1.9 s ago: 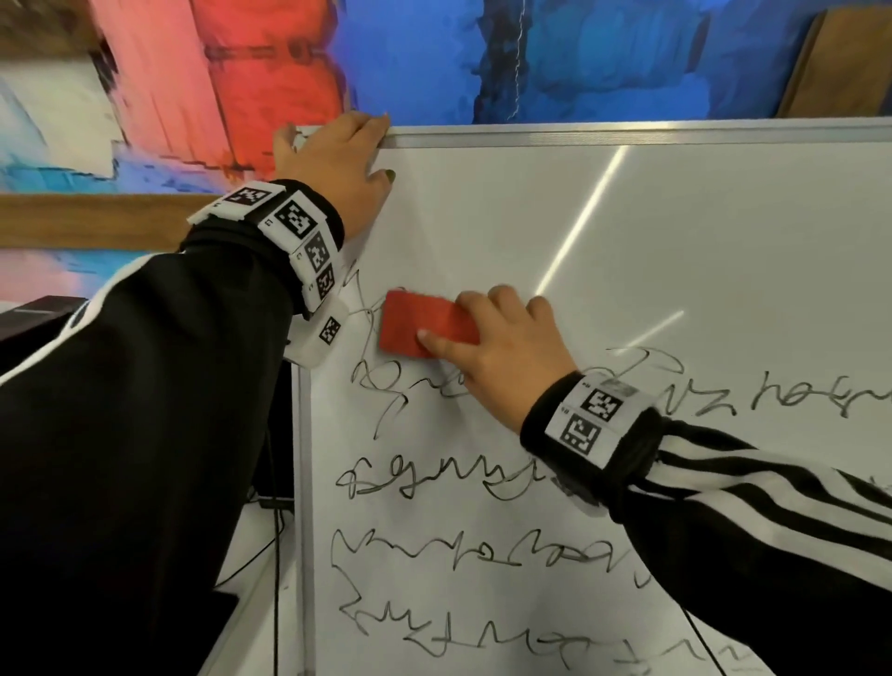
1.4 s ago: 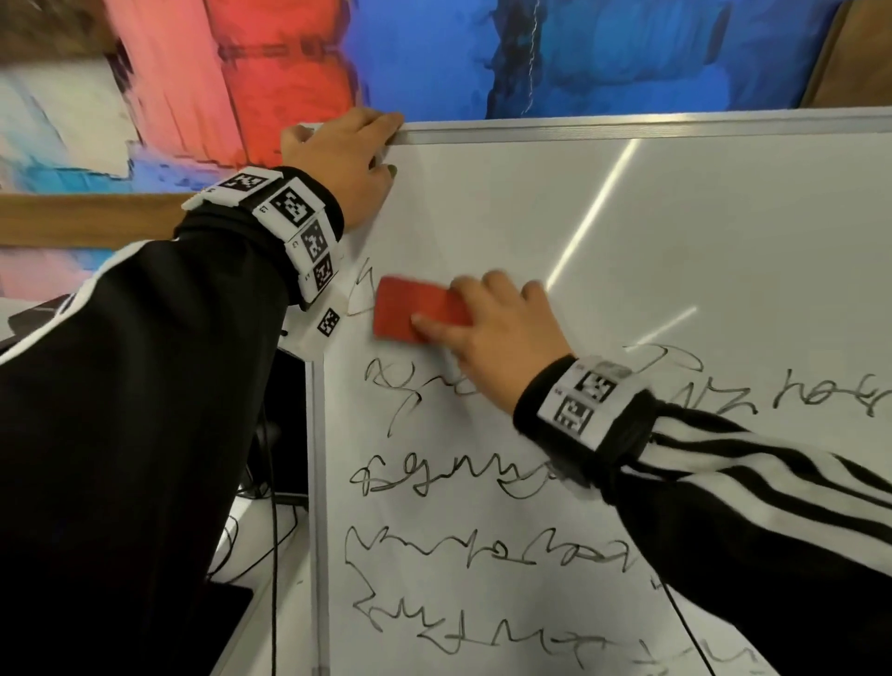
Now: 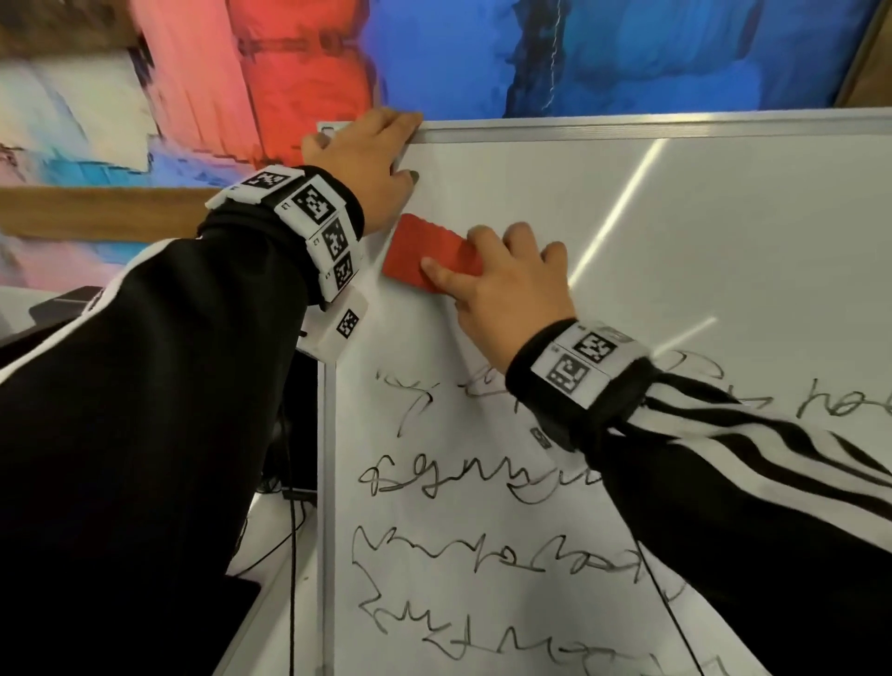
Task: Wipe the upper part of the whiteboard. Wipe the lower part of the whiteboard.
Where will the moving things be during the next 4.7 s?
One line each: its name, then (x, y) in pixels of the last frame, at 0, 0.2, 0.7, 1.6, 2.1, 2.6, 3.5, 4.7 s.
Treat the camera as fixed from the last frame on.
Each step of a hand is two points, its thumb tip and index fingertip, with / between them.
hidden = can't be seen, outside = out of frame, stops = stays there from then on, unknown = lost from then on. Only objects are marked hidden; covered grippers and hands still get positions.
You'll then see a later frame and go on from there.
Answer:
red whiteboard eraser: (439, 258) (400, 294) (421, 376) (399, 432) (481, 371) (533, 387) (641, 390) (707, 401)
left hand: (409, 170)/(415, 112) (409, 171)/(414, 113) (414, 176)/(413, 113) (416, 182)/(410, 116) (419, 183)/(410, 117) (435, 193)/(415, 114) (543, 341)/(551, 269) (555, 355)/(559, 289)
right hand: (460, 309)/(435, 264) (420, 337)/(381, 287) (455, 425)/(416, 381) (424, 468)/(388, 437) (503, 425)/(480, 372) (554, 437)/(533, 391) (659, 443)/(644, 384) (709, 454)/(698, 399)

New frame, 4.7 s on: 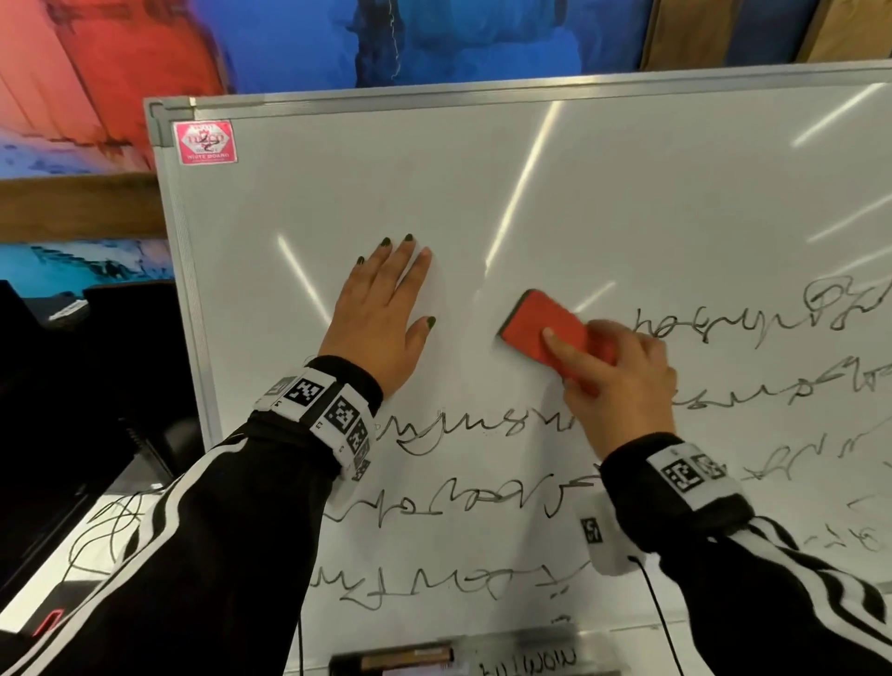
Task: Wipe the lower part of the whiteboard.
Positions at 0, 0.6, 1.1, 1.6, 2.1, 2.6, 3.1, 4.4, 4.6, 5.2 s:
red whiteboard eraser: (557, 337) (568, 346) (584, 358) (672, 335) (716, 310) (726, 310) (747, 348) (812, 318) (870, 278) (844, 316)
left hand: (423, 313)/(419, 250) (432, 314)/(422, 250) (503, 340)/(496, 276) (540, 342)/(532, 281) (540, 348)/(529, 284) (541, 349)/(529, 285) (629, 341)/(623, 280) (662, 346)/(649, 287) stops
right hand: (565, 383)/(548, 336) (572, 366)/(564, 338) (572, 398)/(573, 358) (681, 372)/(661, 341) (730, 333)/(706, 312) (732, 348)/(718, 313) (754, 390)/(753, 342) (797, 358)/(818, 306) (847, 316)/(881, 267) (821, 355)/(846, 297)

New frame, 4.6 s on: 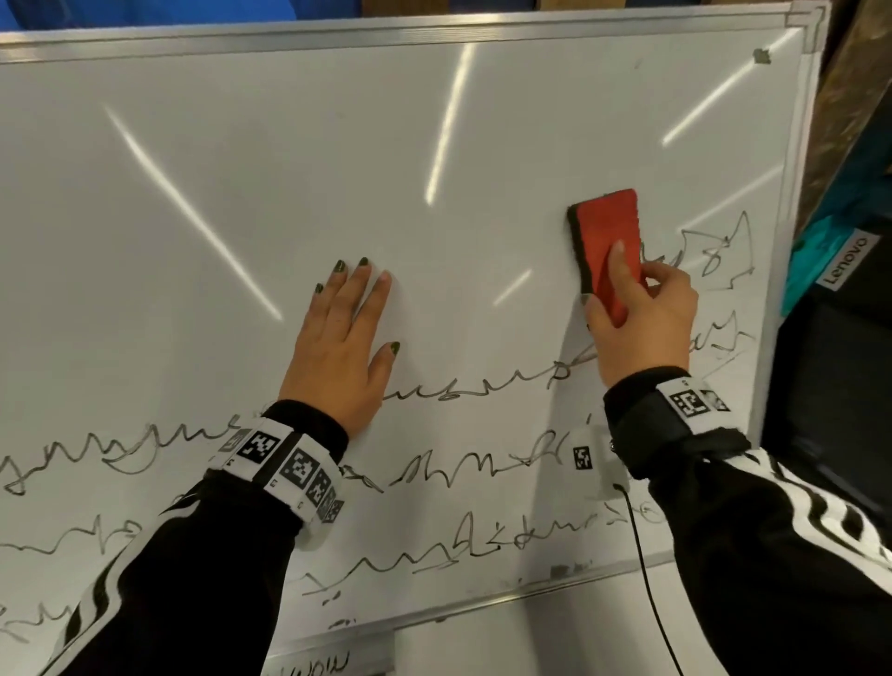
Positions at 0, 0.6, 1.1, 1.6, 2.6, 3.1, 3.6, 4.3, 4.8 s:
red whiteboard eraser: (609, 254) (583, 296) (609, 269) (686, 237) (740, 238) (751, 240) (649, 295) (746, 320) (750, 342)
right hand: (592, 296)/(618, 242) (567, 337)/(581, 276) (593, 311)/(615, 248) (655, 267)/(691, 211) (712, 269)/(754, 219) (728, 273)/(758, 224) (640, 338)/(655, 276) (716, 348)/(756, 294) (725, 370)/(761, 319)

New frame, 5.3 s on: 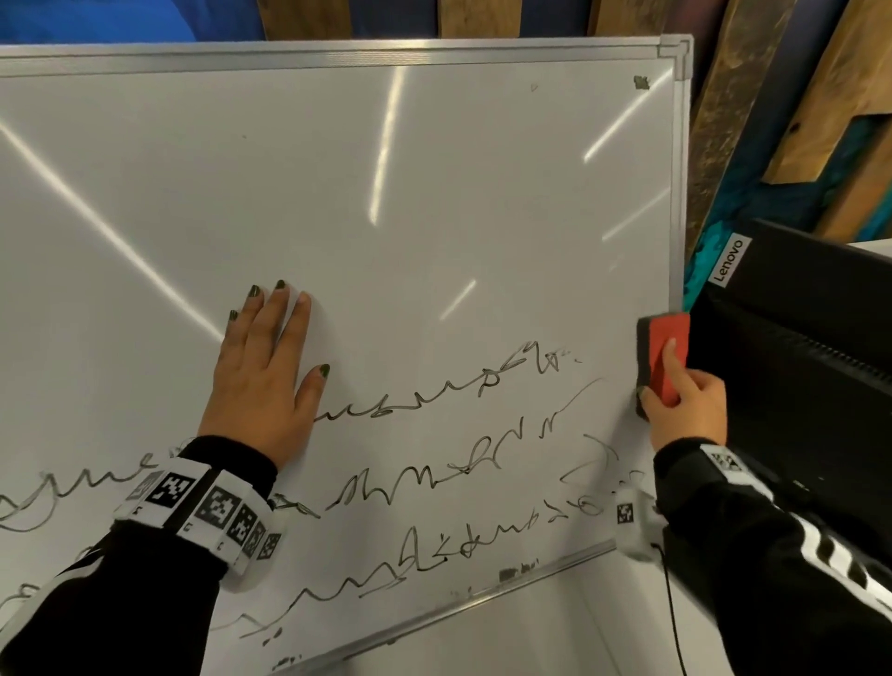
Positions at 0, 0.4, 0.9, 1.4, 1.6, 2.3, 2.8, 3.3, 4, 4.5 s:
red whiteboard eraser: (662, 361) (561, 362) (566, 366) (553, 338) (496, 370) (513, 347) (464, 385) (437, 404) (379, 388) (351, 418)
left hand: (321, 362)/(301, 297) (326, 362)/(303, 296) (319, 368)/(300, 299) (303, 375)/(287, 310) (306, 380)/(290, 314) (284, 388)/(265, 322) (291, 391)/(272, 323) (281, 392)/(264, 325) (218, 414)/(195, 345) (168, 422)/(145, 356)
right hand: (644, 387)/(670, 340) (553, 403)/(558, 343) (564, 406)/(557, 352) (568, 376)/(548, 329) (513, 402)/(487, 373) (502, 382)/(507, 348) (477, 409)/(466, 378) (462, 437)/(427, 401) (406, 430)/(374, 384) (381, 458)/(346, 418)

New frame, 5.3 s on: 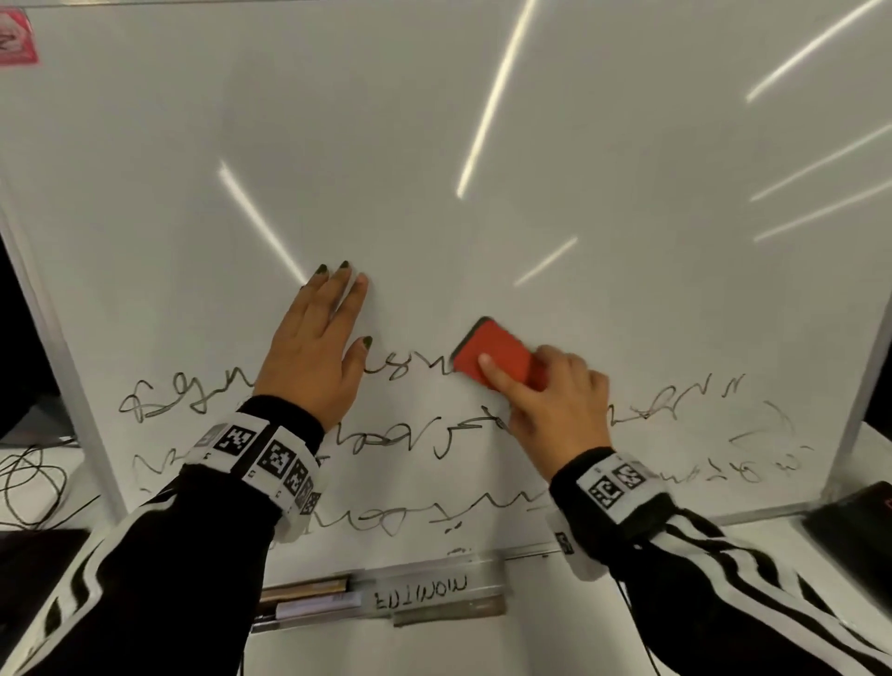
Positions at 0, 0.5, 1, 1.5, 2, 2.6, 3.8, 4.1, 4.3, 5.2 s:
red whiteboard eraser: (502, 358) (488, 372) (442, 370) (451, 336) (439, 335) (416, 350) (371, 375) (328, 379) (327, 380) (240, 382)
left hand: (364, 335)/(356, 277) (336, 339)/(330, 280) (294, 351)/(288, 290) (286, 353)/(282, 293) (269, 354)/(270, 297) (227, 354)/(227, 297) (228, 358)/(226, 298) (226, 358)/(229, 300) (220, 356)/(224, 299) (115, 341)/(128, 293)
right hand: (515, 410)/(492, 352) (510, 422)/(472, 367) (474, 411)/(425, 364) (477, 376)/(437, 331) (458, 361)/(424, 331) (441, 369)/(393, 346) (403, 405)/(347, 373) (363, 415)/(306, 377) (366, 414)/(308, 378) (271, 408)/(224, 379)

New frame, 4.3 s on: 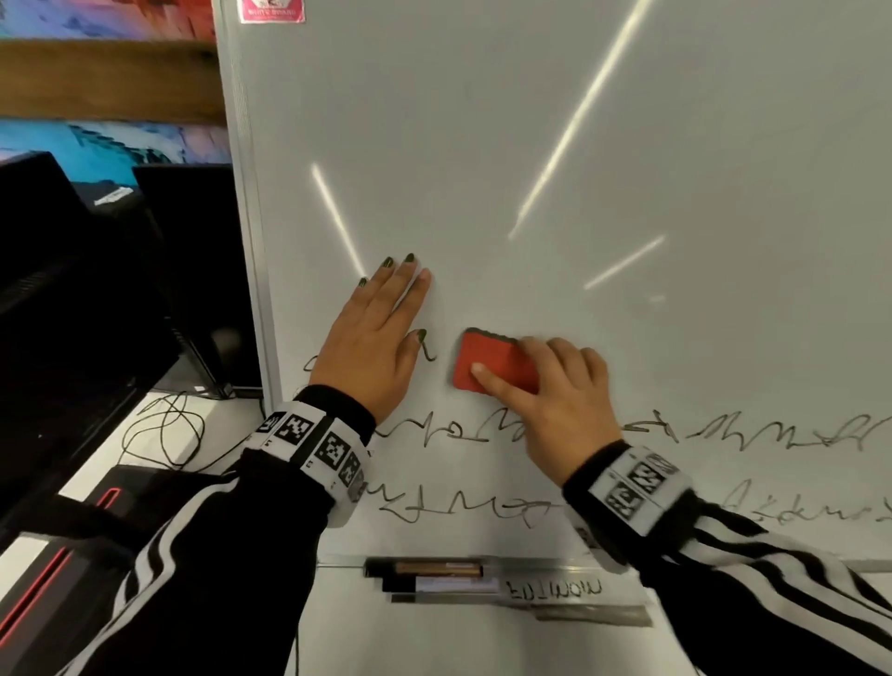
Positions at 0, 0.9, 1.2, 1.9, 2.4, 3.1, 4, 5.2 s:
red whiteboard eraser: (502, 364) (419, 355) (437, 368) (400, 363) (344, 356) (362, 401) (397, 423) (478, 439)
left hand: (415, 328)/(421, 270) (325, 302)/(334, 255) (320, 307)/(330, 257) (294, 322)/(302, 271) (290, 328)/(302, 278) (287, 335)/(297, 286) (298, 348)/(299, 294) (377, 361)/(379, 307)
right hand: (536, 403)/(487, 359) (447, 385)/(405, 351) (459, 393)/(420, 363) (427, 386)/(389, 352) (366, 394)/(334, 353) (385, 431)/(345, 398) (421, 457)/(379, 422) (500, 463)/(462, 433)

